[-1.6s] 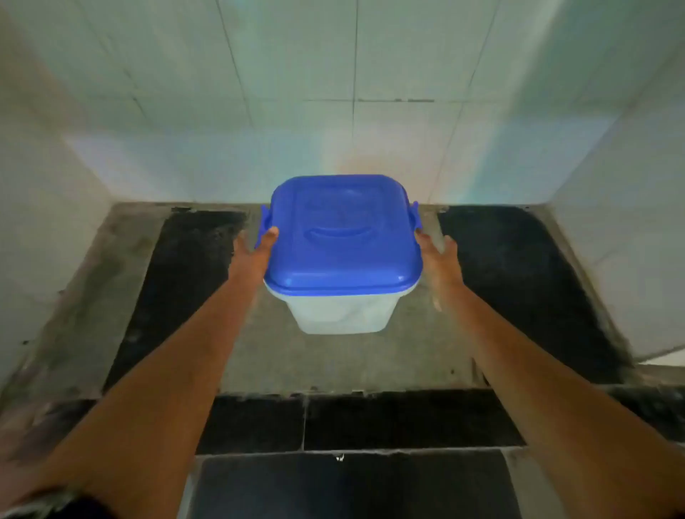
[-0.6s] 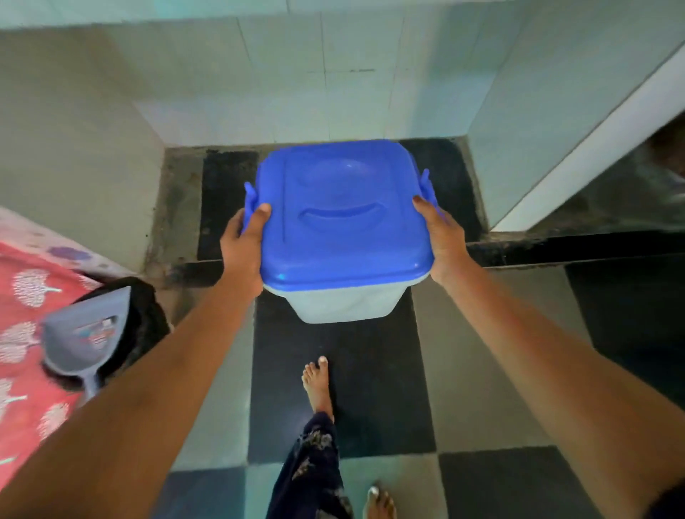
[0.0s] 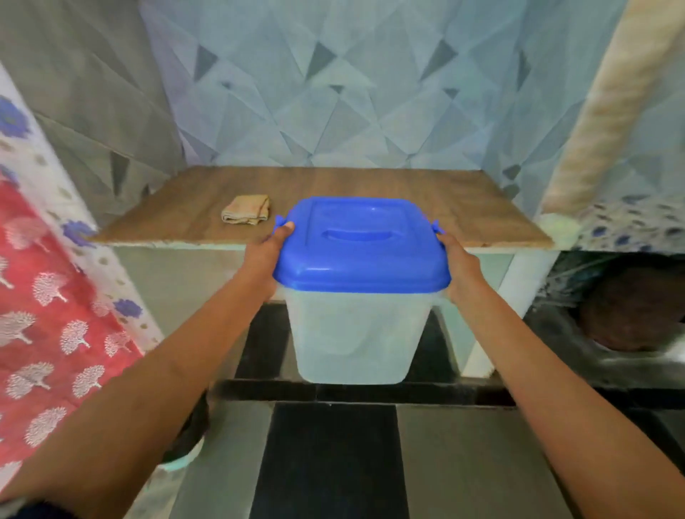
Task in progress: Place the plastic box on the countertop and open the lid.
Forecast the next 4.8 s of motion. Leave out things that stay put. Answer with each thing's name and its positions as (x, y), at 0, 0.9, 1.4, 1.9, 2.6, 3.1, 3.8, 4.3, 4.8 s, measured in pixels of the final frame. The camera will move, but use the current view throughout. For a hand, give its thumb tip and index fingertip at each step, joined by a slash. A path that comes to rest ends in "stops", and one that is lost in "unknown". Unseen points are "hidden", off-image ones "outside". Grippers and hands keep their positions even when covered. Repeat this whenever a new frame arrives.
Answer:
translucent plastic box: (358, 321) (385, 183) (394, 165) (393, 171) (392, 161) stops
blue plastic lid: (361, 243) (393, 137) (395, 131) (394, 135) (394, 134) (391, 136) (428, 75) (496, 142) (444, 208)
left hand: (294, 226)/(297, 227) (348, 120)/(347, 129) (360, 118)/(360, 124) (353, 121)/(353, 130) (340, 123)/(341, 133) (337, 123)/(339, 137) (401, 41)/(401, 37) (499, 141)/(504, 129) (465, 216)/(478, 210)
right hand: (432, 233)/(428, 239) (443, 127)/(438, 131) (440, 119)/(434, 122) (430, 116)/(431, 129) (447, 131)/(445, 136) (443, 129)/(429, 141) (472, 75)/(476, 79) (507, 190)/(522, 184) (510, 214)/(516, 215)

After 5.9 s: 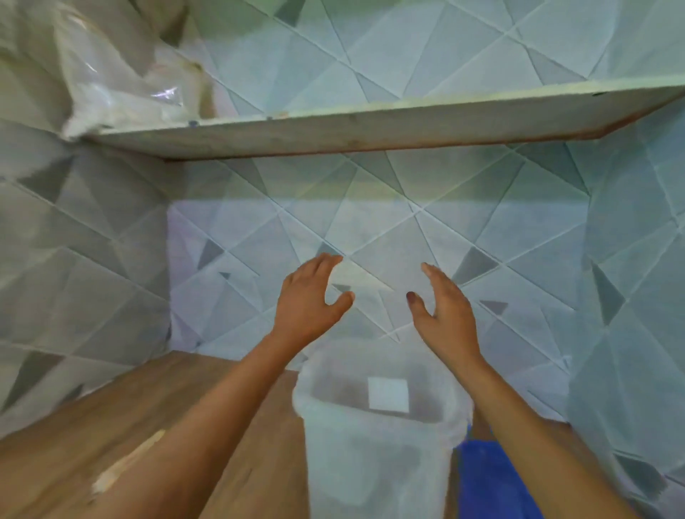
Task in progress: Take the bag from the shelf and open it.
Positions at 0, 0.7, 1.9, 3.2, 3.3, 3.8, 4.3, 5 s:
clear zippered bag with yellow trim: (128, 86) (128, 86) (115, 97) outside outside (84, 212) (204, 335) (242, 432)
left hand: (353, 293)/(340, 256) (54, 193)/(37, 150) (84, 78)/(88, 89) outside outside outside (152, 317)/(152, 334) (178, 424)/(180, 449)
right hand: (410, 295)/(422, 264) (126, 192)/(143, 165) (135, 101)/(146, 90) (92, 113)/(66, 92) (91, 121)/(71, 101) (180, 246)/(160, 232) (243, 361)/(240, 351) (282, 428)/(270, 421)

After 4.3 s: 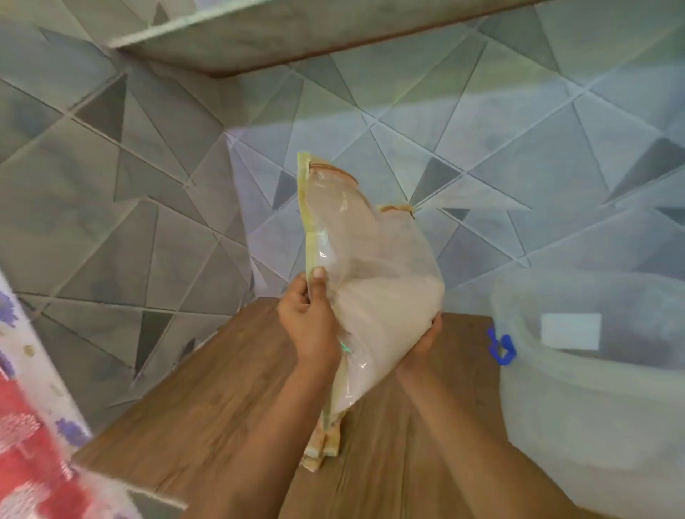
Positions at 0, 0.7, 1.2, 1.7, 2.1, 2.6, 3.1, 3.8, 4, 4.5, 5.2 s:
clear zippered bag with yellow trim: (369, 284) (402, 383) (401, 393) (396, 388) (396, 373) (400, 361) (399, 360) (392, 372) (388, 380) (387, 398) (411, 390)
left hand: (315, 267)/(328, 289) (369, 390)/(367, 413) (422, 296)/(385, 316) (390, 343)/(357, 346) (388, 265)/(384, 276) (414, 260)/(407, 263) (409, 262)/(408, 262) (399, 291)/(389, 295) (391, 279)/(376, 290) (377, 307)/(369, 310) (406, 378)/(366, 342)
right hand: (422, 310)/(429, 300) (442, 375)/(428, 368) (394, 295)/(419, 298) (402, 262)/(407, 274) (428, 277)/(432, 272) (416, 267)/(410, 267) (413, 264)/(419, 265) (405, 299)/(404, 301) (408, 319)/(398, 329) (390, 327)/(385, 340) (430, 309)/(397, 260)

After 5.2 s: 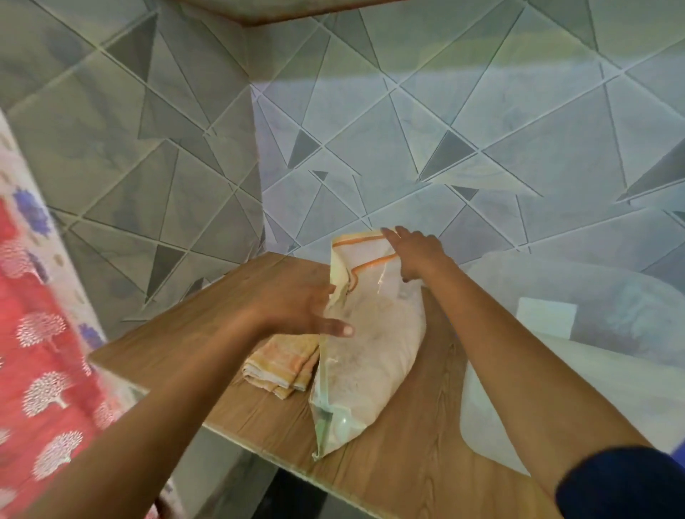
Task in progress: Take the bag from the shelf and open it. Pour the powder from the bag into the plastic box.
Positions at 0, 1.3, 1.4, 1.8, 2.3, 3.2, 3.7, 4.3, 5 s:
clear zippered bag with yellow trim: (367, 337) (337, 246) (333, 203) (397, 103) (475, 65) (449, 86) (498, 89) (510, 134) (525, 173)
left hand: (359, 322)/(336, 292) (314, 149)/(301, 176) (301, 85)/(299, 121) outside outside (301, 133)/(315, 133) (333, 36)/(339, 35) outside outside
right hand: (407, 275)/(384, 225) (388, 191)/(391, 194) (394, 152)/(399, 156) (491, 17)/(509, 4) outside outside outside outside outside

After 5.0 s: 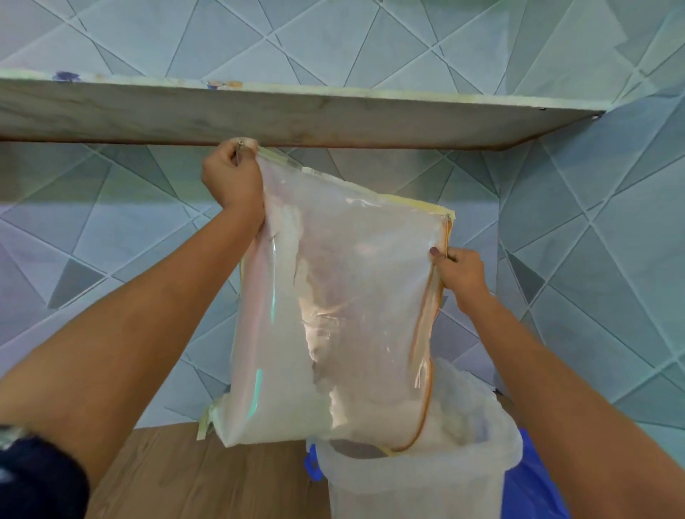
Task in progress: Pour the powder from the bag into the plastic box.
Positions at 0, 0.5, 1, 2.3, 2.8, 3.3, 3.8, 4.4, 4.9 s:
clear zippered bag with yellow trim: (332, 310) (342, 315) (353, 323) (373, 347) (368, 346) (412, 317) (432, 317) (446, 303) (449, 317)
left hand: (247, 145)/(254, 145) (287, 153)/(296, 156) (338, 161)/(342, 175) (285, 302)/(286, 302) (219, 430)/(228, 407) (252, 321)/(259, 317) (296, 258)/(297, 254) (299, 223)/(301, 219) (310, 228)/(315, 223)
right hand: (432, 248)/(436, 269) (446, 279)/(445, 295) (458, 315)/(462, 329) (401, 227)/(400, 233) (399, 229)/(398, 231) (460, 214)/(455, 224) (535, 231)/(528, 241) (568, 218)/(559, 227) (424, 211)/(428, 190)

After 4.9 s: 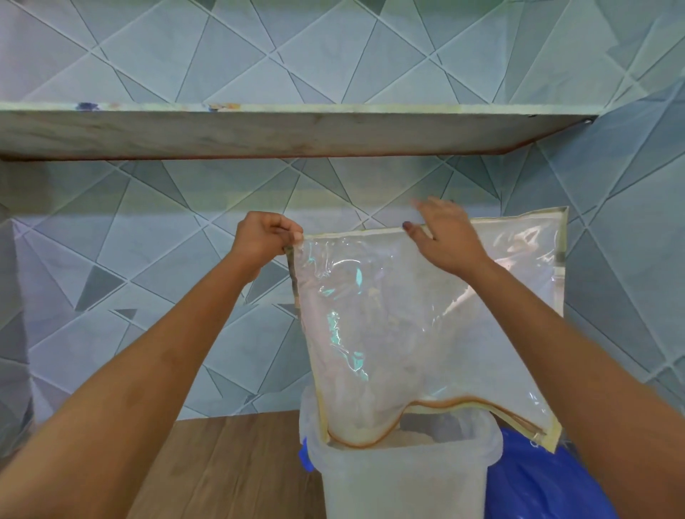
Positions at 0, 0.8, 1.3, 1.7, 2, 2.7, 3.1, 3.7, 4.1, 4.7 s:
clear zippered bag with yellow trim: (428, 321) (442, 324) (442, 324) (441, 325) (444, 326) (455, 319) (461, 313) (464, 314) (454, 320) (430, 286)
left hand: (299, 239)/(302, 235) (328, 259)/(325, 225) (285, 232)/(275, 188) (300, 236)/(300, 245) (306, 211)/(284, 185) (265, 243)/(216, 230) (290, 316)/(266, 322) (335, 304)/(366, 317) (336, 215)/(317, 199) (387, 177)/(380, 175)
right hand: (405, 221)/(411, 200) (401, 223)/(402, 224) (406, 222)/(407, 223) (406, 223)/(405, 224) (408, 223)/(406, 224) (428, 209)/(428, 209) (431, 205)/(429, 204) (436, 202)/(433, 202) (418, 207)/(417, 207) (457, 304)/(466, 343)

